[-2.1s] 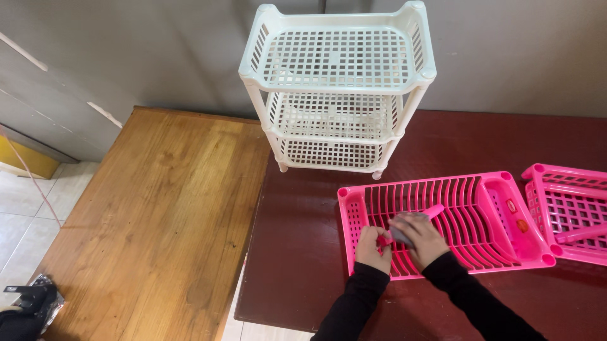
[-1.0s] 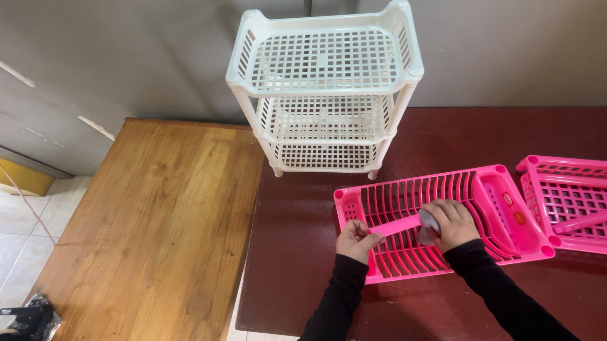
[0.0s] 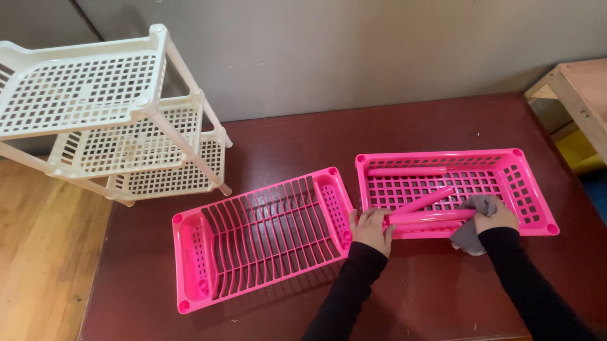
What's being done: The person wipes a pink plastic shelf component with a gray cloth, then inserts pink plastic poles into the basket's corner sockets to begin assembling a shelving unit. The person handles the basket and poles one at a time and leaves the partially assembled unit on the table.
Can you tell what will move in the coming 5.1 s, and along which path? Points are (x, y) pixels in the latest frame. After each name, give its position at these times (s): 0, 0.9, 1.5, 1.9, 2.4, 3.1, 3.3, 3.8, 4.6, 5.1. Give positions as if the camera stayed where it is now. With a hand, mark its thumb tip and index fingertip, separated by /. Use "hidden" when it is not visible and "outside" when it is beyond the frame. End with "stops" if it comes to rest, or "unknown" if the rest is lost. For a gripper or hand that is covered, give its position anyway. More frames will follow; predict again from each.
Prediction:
gray cloth: (473, 224) (424, 207) (330, 221) (289, 220) (283, 226) stops
pink plastic pole: (430, 217) (432, 203) (432, 203) (432, 203) (432, 203) (449, 211) (450, 211) (419, 193) (365, 141) (382, 136)
left hand: (393, 226)/(389, 212) (419, 224)/(401, 193) (310, 214)/(308, 204) (300, 227)/(274, 206) (406, 237)/(392, 227) (417, 228)/(410, 219) (421, 228)/(422, 204) (402, 209)/(393, 196) (358, 159)/(351, 149) (370, 156)/(363, 146)
right hand: (479, 212)/(482, 200) (421, 214)/(428, 197) (329, 263)/(321, 225) (399, 223)/(396, 207) (463, 224)/(468, 223) (458, 221)/(448, 205) (460, 225)/(451, 210) (454, 212)/(445, 199) (442, 255)/(438, 221) (443, 254)/(438, 220)

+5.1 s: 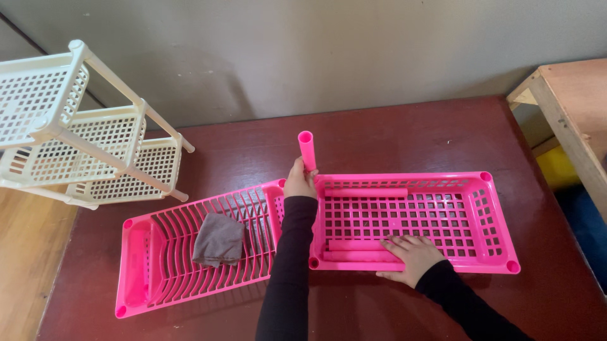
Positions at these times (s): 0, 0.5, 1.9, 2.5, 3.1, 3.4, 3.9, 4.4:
left hand: (314, 171)/(307, 159) (321, 155)/(305, 149) (321, 157)/(309, 146) (319, 158)/(310, 146) (319, 159)/(310, 146) (321, 158)/(310, 149) (318, 159)/(318, 143) (344, 233)/(341, 208)

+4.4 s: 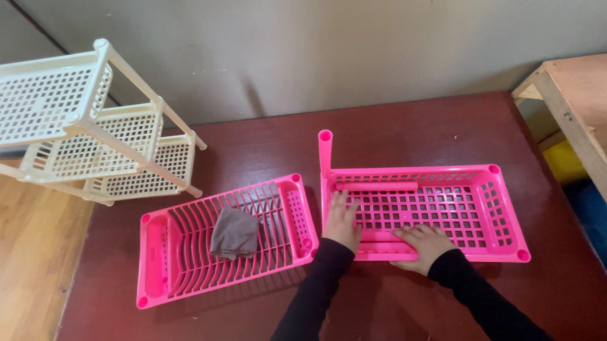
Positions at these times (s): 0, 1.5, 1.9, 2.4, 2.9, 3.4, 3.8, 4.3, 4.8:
pink plastic pole: (377, 236) (544, 157) (542, 148) (529, 148) (534, 149) (528, 151) stops
left hand: (355, 225)/(352, 200) (456, 266)/(440, 248) (461, 268)/(443, 253) (463, 269)/(441, 255) (465, 269)/(440, 255) (464, 271)/(439, 258) stops
right hand: (396, 266)/(395, 229) (531, 162)/(536, 150) (530, 154)/(532, 141) (518, 159)/(522, 146) (519, 158)/(515, 147) (511, 161)/(511, 151) (506, 155)/(500, 152) stops

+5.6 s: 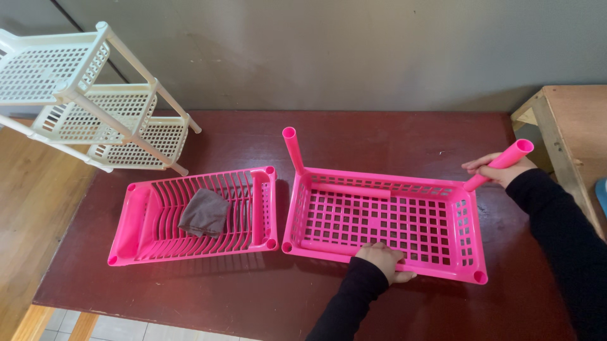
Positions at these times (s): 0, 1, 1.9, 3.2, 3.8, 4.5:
pink plastic pole: (341, 248) (353, 250) (359, 248) (288, 236) (291, 243) (285, 234)
left hand: (414, 278)/(396, 261) (363, 240)/(356, 224) (366, 258)/(355, 238) (307, 238)/(309, 230) (310, 239)/(302, 240) (308, 239)/(306, 238)
right hand: (481, 169)/(472, 166) (469, 204)/(511, 181) (405, 235)/(401, 224) (381, 241)/(387, 244) stops

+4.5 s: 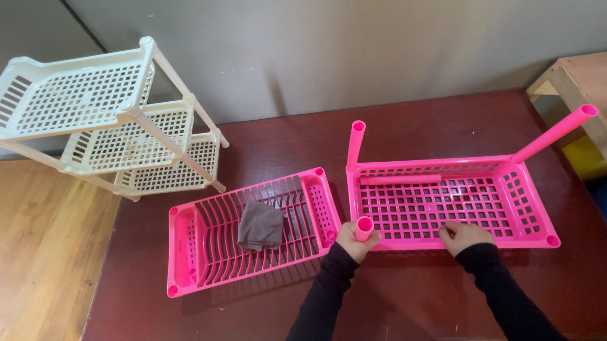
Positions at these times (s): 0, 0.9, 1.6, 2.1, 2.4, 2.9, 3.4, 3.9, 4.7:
left hand: (380, 235)/(376, 235) (376, 216)/(370, 229) (372, 207)/(372, 224) (367, 205)/(370, 221) (378, 216)/(372, 228) (378, 212)/(373, 224) (380, 212)/(375, 227) (381, 215)/(375, 226) (389, 226)/(374, 219)
right hand: (442, 229)/(448, 234) (436, 228)/(442, 232) (437, 227)/(441, 231) (437, 226)/(440, 229) (437, 225)/(441, 228) (437, 223)/(441, 227) (438, 222)/(443, 227) (439, 224)/(443, 228) (434, 217)/(437, 216)

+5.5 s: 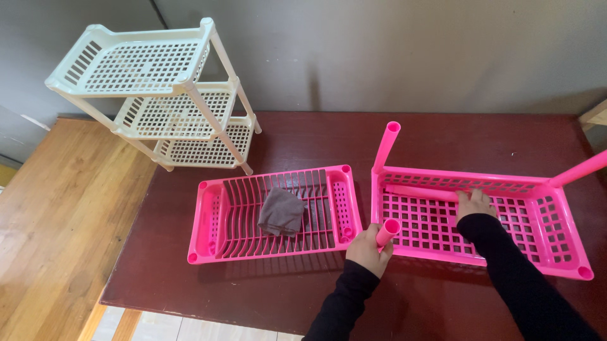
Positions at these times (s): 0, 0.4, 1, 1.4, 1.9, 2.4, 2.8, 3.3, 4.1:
pink lattice basket: (473, 221) (473, 221) (473, 221) (460, 222) stops
pink plastic pole: (427, 193) (437, 211) (546, 239) (575, 259) outside outside outside outside outside
left hand: (390, 241)/(383, 234) (401, 259)/(372, 232) (473, 295)/(443, 255) (496, 283)/(484, 258) (504, 279)/(480, 263) (505, 280)/(480, 264) (504, 278)/(478, 262) stops
right hand: (463, 214)/(462, 191) (467, 234)/(467, 221) (562, 239)/(565, 229) (550, 254)/(556, 242) outside outside (602, 272)/outside (600, 276)/(593, 269) (606, 276)/(595, 265)

